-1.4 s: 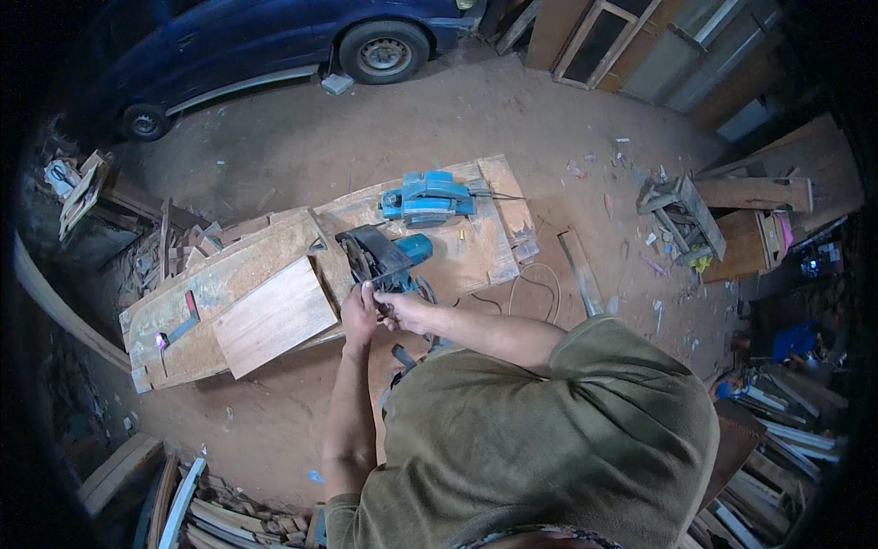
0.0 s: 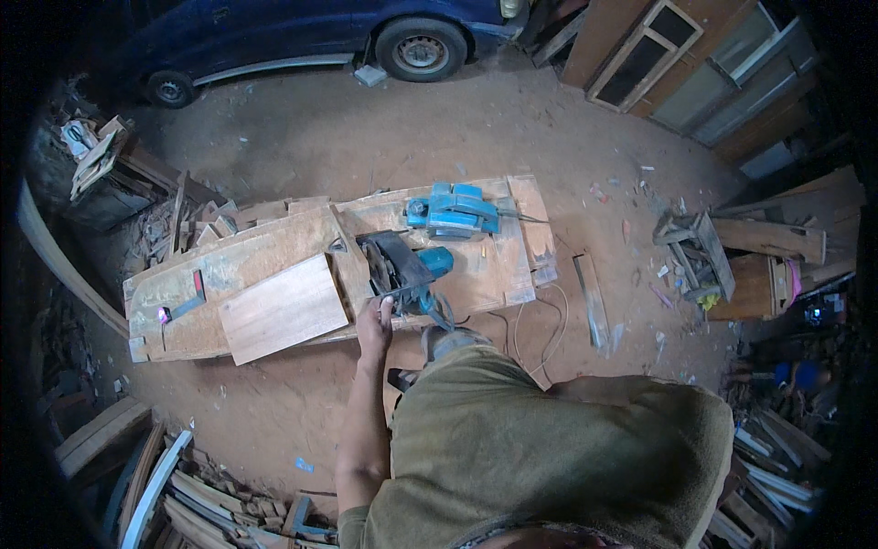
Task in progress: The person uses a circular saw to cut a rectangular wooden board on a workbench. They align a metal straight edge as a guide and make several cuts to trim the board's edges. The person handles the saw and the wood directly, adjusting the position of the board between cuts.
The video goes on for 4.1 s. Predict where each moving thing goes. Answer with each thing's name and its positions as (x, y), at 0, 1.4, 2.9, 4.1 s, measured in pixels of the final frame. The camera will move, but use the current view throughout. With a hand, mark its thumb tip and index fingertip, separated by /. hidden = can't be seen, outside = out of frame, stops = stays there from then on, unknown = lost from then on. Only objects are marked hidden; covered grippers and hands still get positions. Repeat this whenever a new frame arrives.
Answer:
left hand: (388, 299)/(387, 306) (398, 291)/(392, 301) (398, 291)/(399, 305) (398, 283)/(400, 300)
right hand: (549, 392)/(550, 400) (402, 305)/(410, 321) (417, 316)/(426, 314) (411, 326)/(425, 322)

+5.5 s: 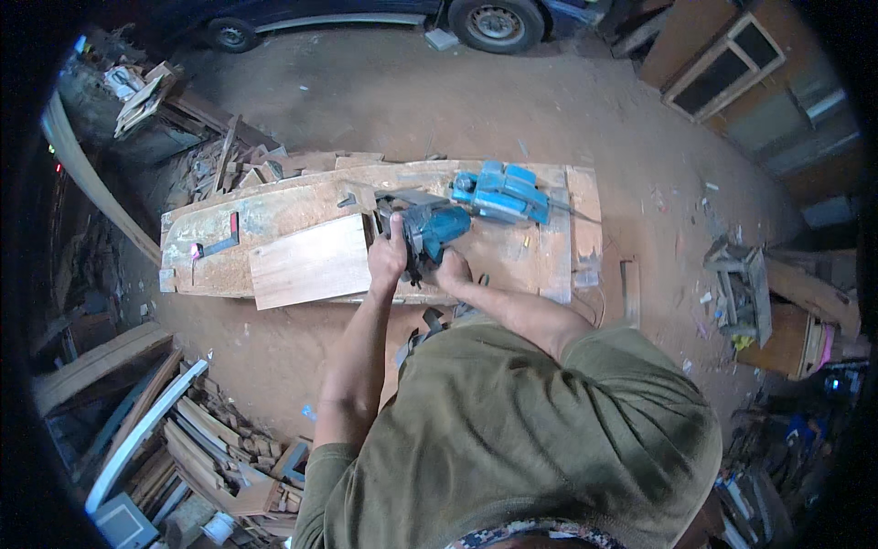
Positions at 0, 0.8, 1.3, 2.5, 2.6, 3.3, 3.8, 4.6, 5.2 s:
wooden saw guide fence with metal rod: (364, 209) (360, 191) stops
left hand: (395, 215)/(392, 240) (389, 199)/(377, 221) (392, 202)/(376, 222) (386, 200)/(375, 219) (386, 200)/(374, 219) (387, 199)/(376, 219) (390, 201)/(377, 221) (390, 202)/(377, 227) (366, 236)/(378, 248)
right hand: (428, 265)/(441, 257) (431, 233)/(415, 230) (413, 261)/(431, 239) (395, 272)/(405, 274) (394, 268)/(403, 274) (405, 258)/(394, 270) (407, 258)/(398, 270) (414, 260)/(398, 269) (429, 252)/(424, 262)

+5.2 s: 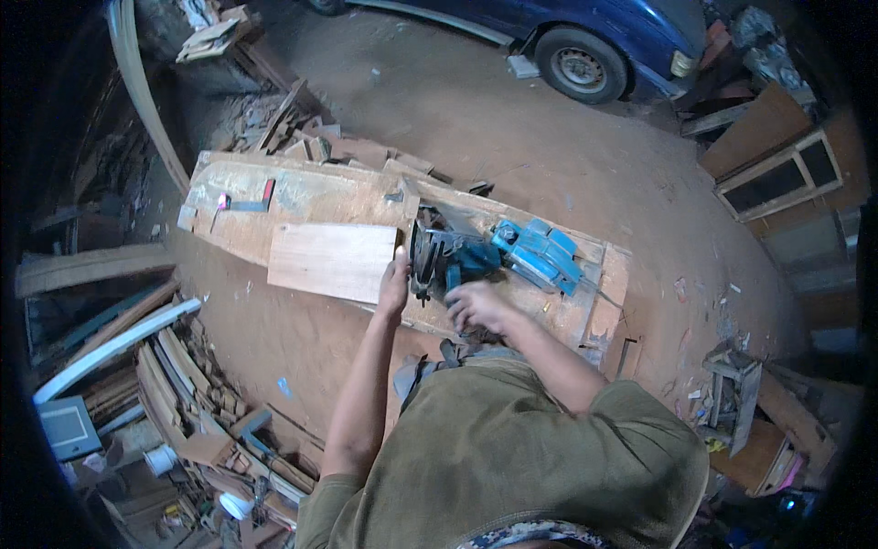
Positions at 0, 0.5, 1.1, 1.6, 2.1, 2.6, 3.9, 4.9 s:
teal circular saw: (450, 257) (456, 252) (440, 298) (434, 324) (442, 325) (440, 328) (441, 324) (451, 324)
wooden saw guide fence with metal rod: (409, 210) (409, 210) (388, 242) (402, 251) (400, 251) (399, 258) (395, 263) (384, 262)
left hand: (400, 255)/(408, 268) (350, 362)/(358, 367) (372, 258)/(396, 271) (414, 256)/(409, 260) (412, 255)/(405, 257) (408, 258)/(402, 262) (397, 264)/(398, 268) (374, 265)/(387, 269)
right hand: (456, 291)/(448, 299) (457, 207)/(457, 219) (441, 296)/(449, 295) (465, 344)/(461, 343) (472, 299)/(457, 290) (467, 301)/(469, 295) (464, 299)/(457, 297) (440, 304)/(441, 293)

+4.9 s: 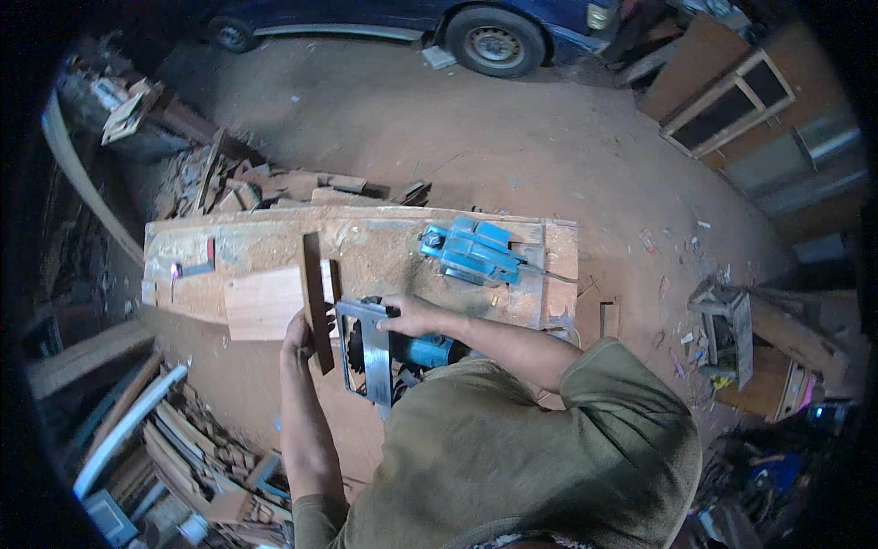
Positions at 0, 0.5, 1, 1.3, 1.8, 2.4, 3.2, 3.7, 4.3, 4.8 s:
teal circular saw: (388, 350) (381, 349) (379, 358) (379, 358) (370, 351) (368, 353) (382, 346) (381, 351) (361, 371) (291, 358)
wooden saw guide fence with metal rod: (317, 302) (216, 324) (307, 320) (319, 261) (436, 284) (398, 298) (454, 260) (508, 276) (443, 305) (423, 301)
left hand: (312, 305)/(325, 305) (208, 323)/(220, 321) (270, 312)/(268, 300) (318, 261)/(309, 243) (379, 329)/(343, 312) (384, 326)/(346, 303) (349, 359)/(365, 364) (343, 341)/(359, 347) (358, 356)/(360, 355) (263, 356)/(277, 357)
right hand: (376, 331)/(377, 318) (374, 331)/(374, 319) (377, 246)/(369, 219) (371, 313)/(364, 255) (443, 347)/(440, 312) (407, 350)/(395, 307) (439, 290)/(438, 282) (498, 295)/(494, 295) (444, 301)/(455, 279) (335, 321)/(331, 329)

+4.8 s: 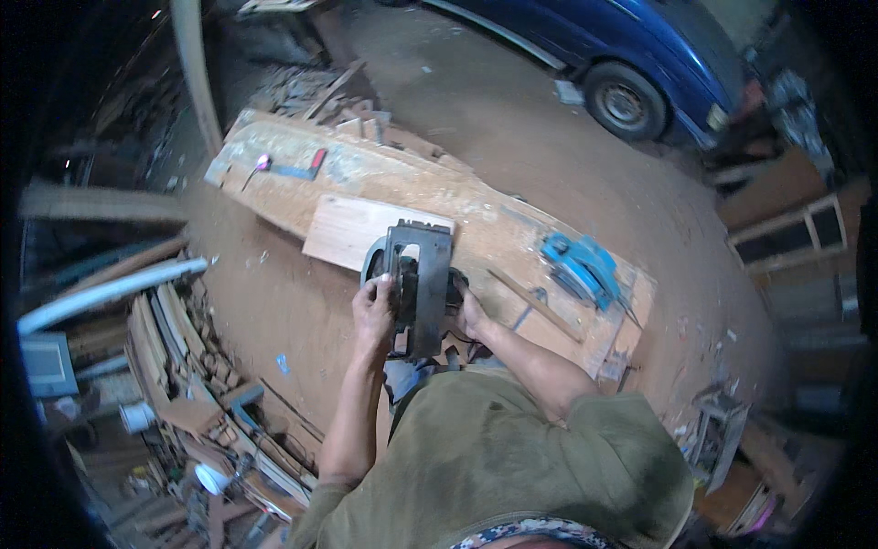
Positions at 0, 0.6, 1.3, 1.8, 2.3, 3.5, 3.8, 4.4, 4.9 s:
teal circular saw: (416, 288) (336, 225) (313, 221) (314, 222) (330, 206) (370, 208) (337, 212) (344, 205) (372, 207)
metal try square with red handle: (300, 172) (300, 172) (295, 172) (338, 149) (397, 176) (367, 117) (376, 140) (514, 235) (502, 235)
left hand: (384, 275)/(394, 283) (315, 232)/(324, 236) (301, 238)/(311, 234) (305, 238)/(315, 232) (317, 192)/(324, 202) (352, 194)/(364, 183) (326, 200)/(336, 203) (337, 200)/(344, 207) (353, 191)/(360, 202)
right hand: (454, 276)/(435, 282) (383, 211)/(393, 236) (327, 172)/(318, 167) (351, 169)/(350, 155) (392, 178)/(406, 184) (365, 174)/(369, 169) (366, 172)/(378, 161) (488, 265)/(504, 257) (371, 295)/(372, 290)

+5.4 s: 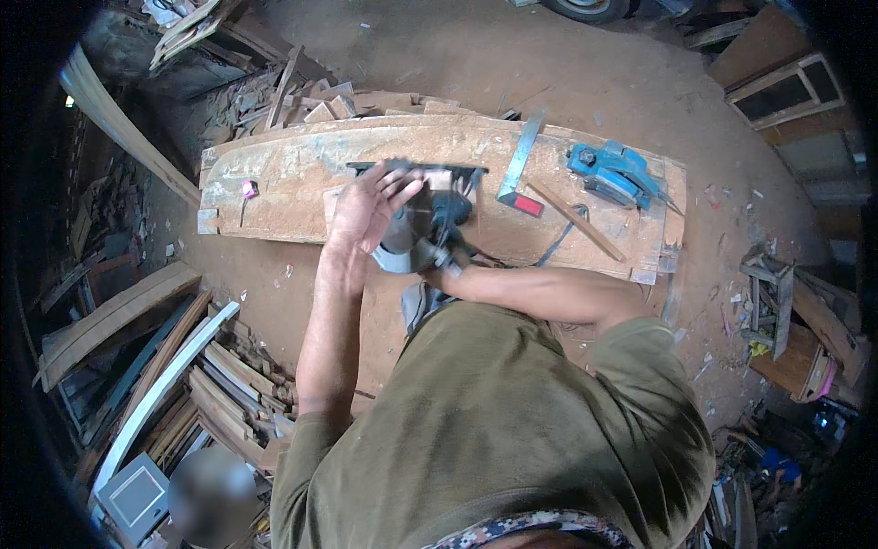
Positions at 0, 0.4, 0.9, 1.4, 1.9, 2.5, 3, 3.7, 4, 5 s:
teal circular saw: (423, 217) (569, 255) (576, 253) (478, 210) (429, 184) (396, 170) (399, 161) (399, 168) (398, 168) (392, 180)
rectangular wooden board: (391, 206) (395, 216) (369, 194) (358, 190) (363, 205) (356, 191) (396, 85) (396, 85) (396, 85) hidden
left hand: (381, 162)/(399, 156) (460, 254)/(462, 221) (445, 199)/(445, 161) (375, 164)/(353, 156) (376, 200)/(356, 191) (350, 246)/(359, 258) (393, 211)/(399, 192) (377, 207)/(394, 207) (382, 207)/(404, 204) (376, 204)/(400, 203)
right hand: (435, 268)/(434, 261) (573, 282)/(572, 254) (596, 278)/(600, 280) (492, 237)/(497, 229) (428, 213)/(435, 192) (365, 204)/(368, 184) (441, 204)/(433, 216) (437, 200)/(439, 189) (431, 201)/(438, 200) (427, 210)/(440, 179)

